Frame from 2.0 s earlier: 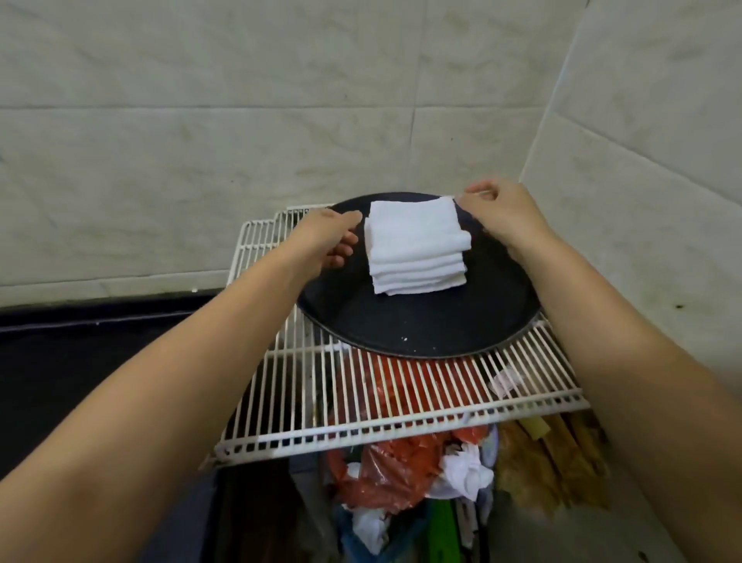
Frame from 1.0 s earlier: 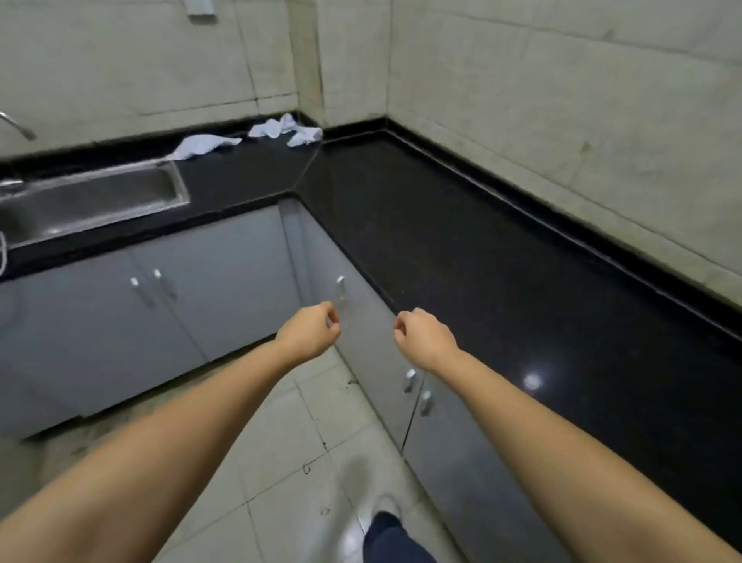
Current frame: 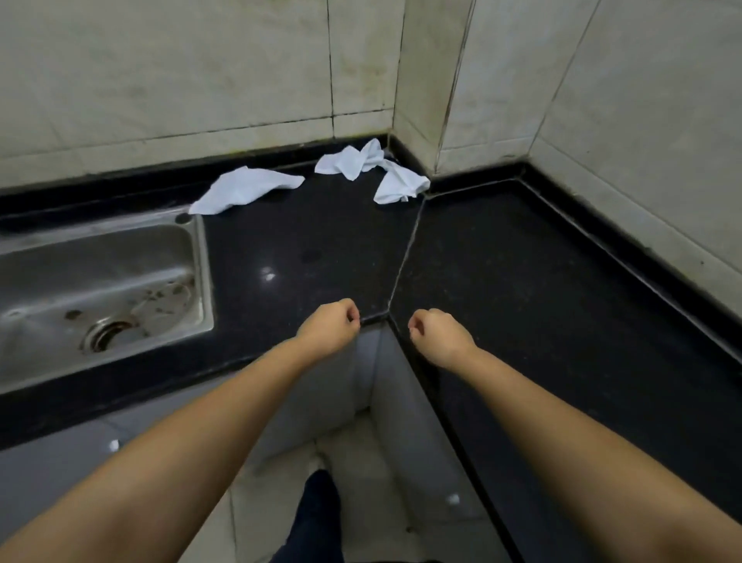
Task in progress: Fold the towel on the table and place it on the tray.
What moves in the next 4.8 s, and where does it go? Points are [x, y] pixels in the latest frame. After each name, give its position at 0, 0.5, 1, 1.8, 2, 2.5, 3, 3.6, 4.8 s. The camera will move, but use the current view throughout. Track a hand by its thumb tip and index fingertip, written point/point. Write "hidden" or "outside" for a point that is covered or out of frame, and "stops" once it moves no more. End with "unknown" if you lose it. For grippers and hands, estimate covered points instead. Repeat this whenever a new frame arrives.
small white towel: [400, 183] [400, 183] [399, 177] [373, 204] [367, 200] [332, 154] [343, 265] [336, 263] [323, 217]
left hand: [353, 320]/[355, 324] [361, 212]/[362, 216] [383, 200]/[378, 198] [362, 207]/[363, 211] [331, 195]/[329, 208] [286, 136]/[291, 139] [301, 270]/[298, 280] [302, 256]/[281, 245] [309, 242]/[311, 237]
right hand: [413, 324]/[411, 329] [403, 215]/[399, 220] [391, 198]/[391, 197] [381, 159]/[378, 167] [384, 158]/[384, 166] [388, 132]/[385, 132] [391, 262]/[390, 268] [349, 237]/[343, 225] [351, 235]/[346, 233]

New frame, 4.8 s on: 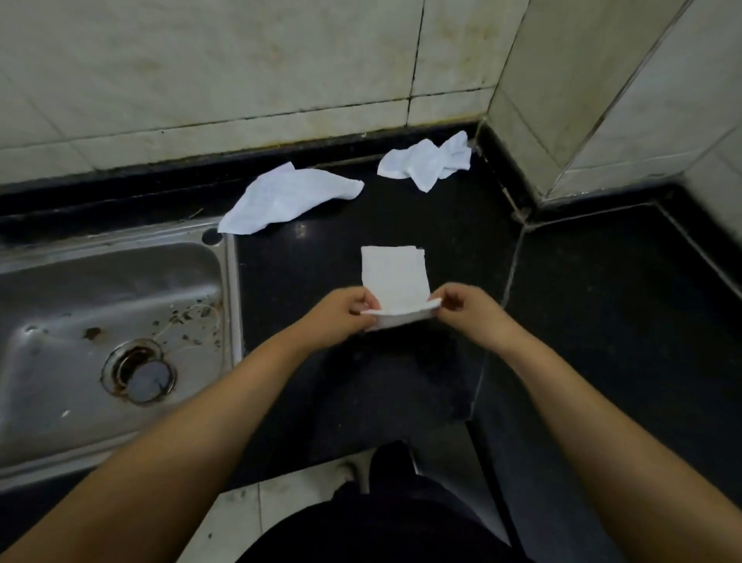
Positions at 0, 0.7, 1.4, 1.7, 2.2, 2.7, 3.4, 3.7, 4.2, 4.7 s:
small white towel: [397, 284] [396, 307] [395, 310] [392, 311] [417, 290] [522, 463] hidden hidden hidden hidden
left hand: [374, 319]/[378, 316] [372, 275]/[373, 277] [371, 323]/[360, 336] [369, 289]/[347, 293] [395, 273]/[386, 260] [502, 422]/[507, 426] unknown
right hand: [433, 313]/[426, 309] [422, 278]/[421, 278] [421, 296]/[433, 291] [418, 292]/[434, 285] [438, 287]/[435, 284] [566, 489]/[555, 472] unknown

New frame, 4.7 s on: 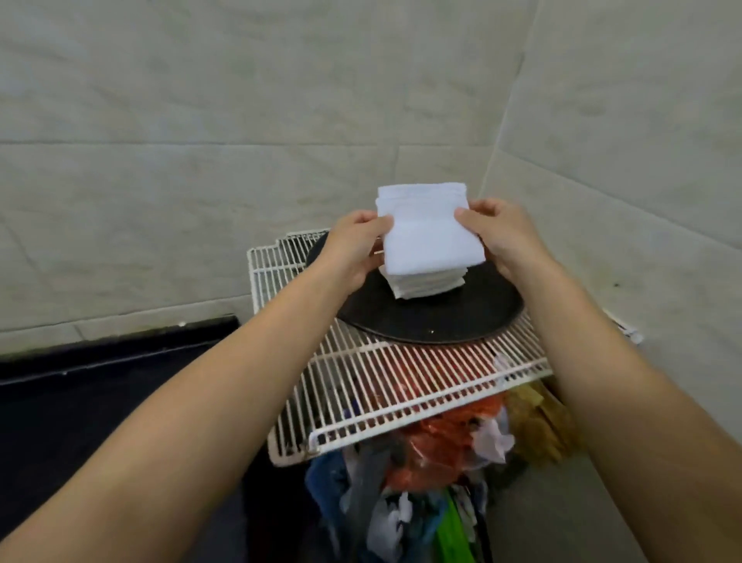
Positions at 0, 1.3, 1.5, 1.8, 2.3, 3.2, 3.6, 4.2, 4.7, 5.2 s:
left hand: [393, 221]/[387, 223] outside unknown
right hand: [453, 213]/[452, 210] outside outside unknown

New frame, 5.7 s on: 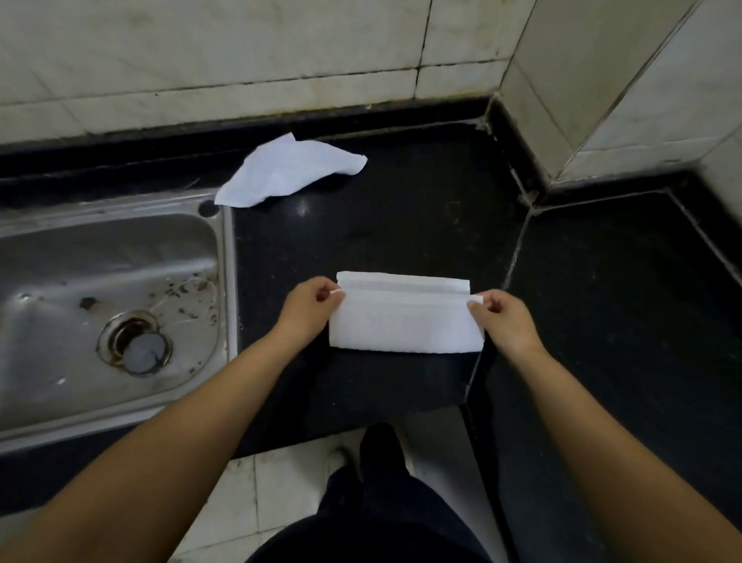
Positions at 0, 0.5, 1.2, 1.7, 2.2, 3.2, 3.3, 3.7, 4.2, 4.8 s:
small white towel: [405, 315] [399, 306] [391, 257] [373, 259] [375, 287] [372, 277] [373, 265] [402, 292] outside hidden
left hand: [340, 291]/[342, 296] [349, 283]/[329, 272] [345, 224]/[340, 237] [351, 284]/[351, 283] [351, 265]/[348, 265] [346, 266]/[341, 267] [346, 255]/[342, 251] [380, 277]/[383, 281] outside unknown
right hand: [471, 302]/[470, 309] [448, 272]/[447, 248] [382, 197]/[377, 190] [410, 269]/[405, 267] [406, 268]/[401, 267] [393, 269]/[399, 263] [394, 261]/[399, 255] [426, 282]/[424, 277] outside unknown

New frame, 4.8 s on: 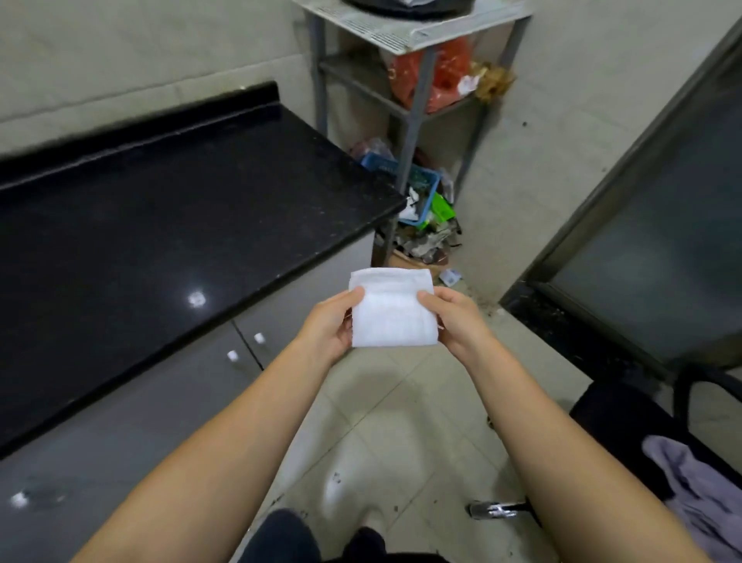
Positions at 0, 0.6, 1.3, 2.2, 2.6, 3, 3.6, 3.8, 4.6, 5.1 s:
small white towel: [393, 308] [439, 106] outside outside hidden hidden hidden hidden hidden hidden
left hand: [366, 292]/[371, 291] [416, 97]/[421, 102] outside outside [174, 204]/[180, 221] [71, 476]/[79, 491] outside outside unknown
right hand: [417, 295]/[414, 296] [456, 108]/[453, 107] outside outside [222, 171]/[216, 176] [111, 387]/[110, 387] outside outside unknown

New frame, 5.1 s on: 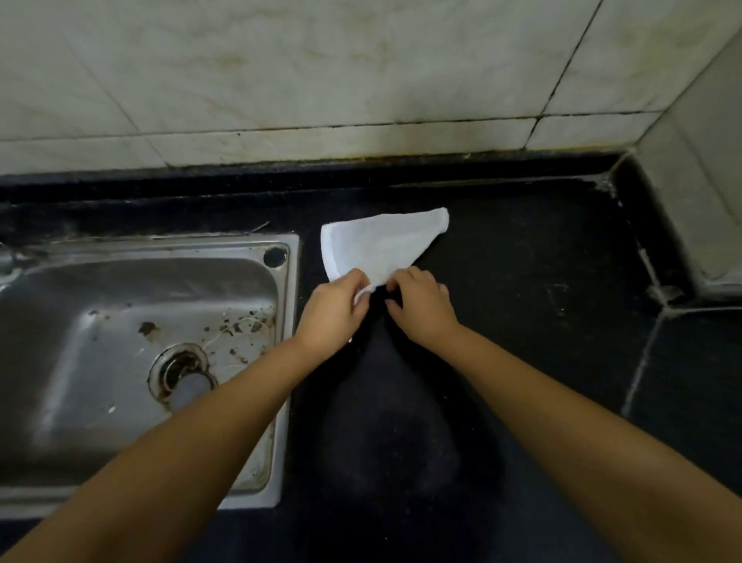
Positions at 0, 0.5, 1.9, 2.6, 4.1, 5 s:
small white towel: [377, 245] [410, 399] [448, 483] [436, 432] [469, 462] [474, 409]
left hand: [368, 290]/[363, 291] [426, 360]/[425, 349] [389, 468]/[386, 476] [383, 409]/[348, 373] [414, 499]/[421, 504] [448, 392]/[430, 407]
right hand: [389, 297]/[388, 283] [469, 343]/[452, 345] [545, 529]/[559, 559] [481, 381]/[487, 341] [499, 528]/[493, 526] [510, 385]/[512, 385]

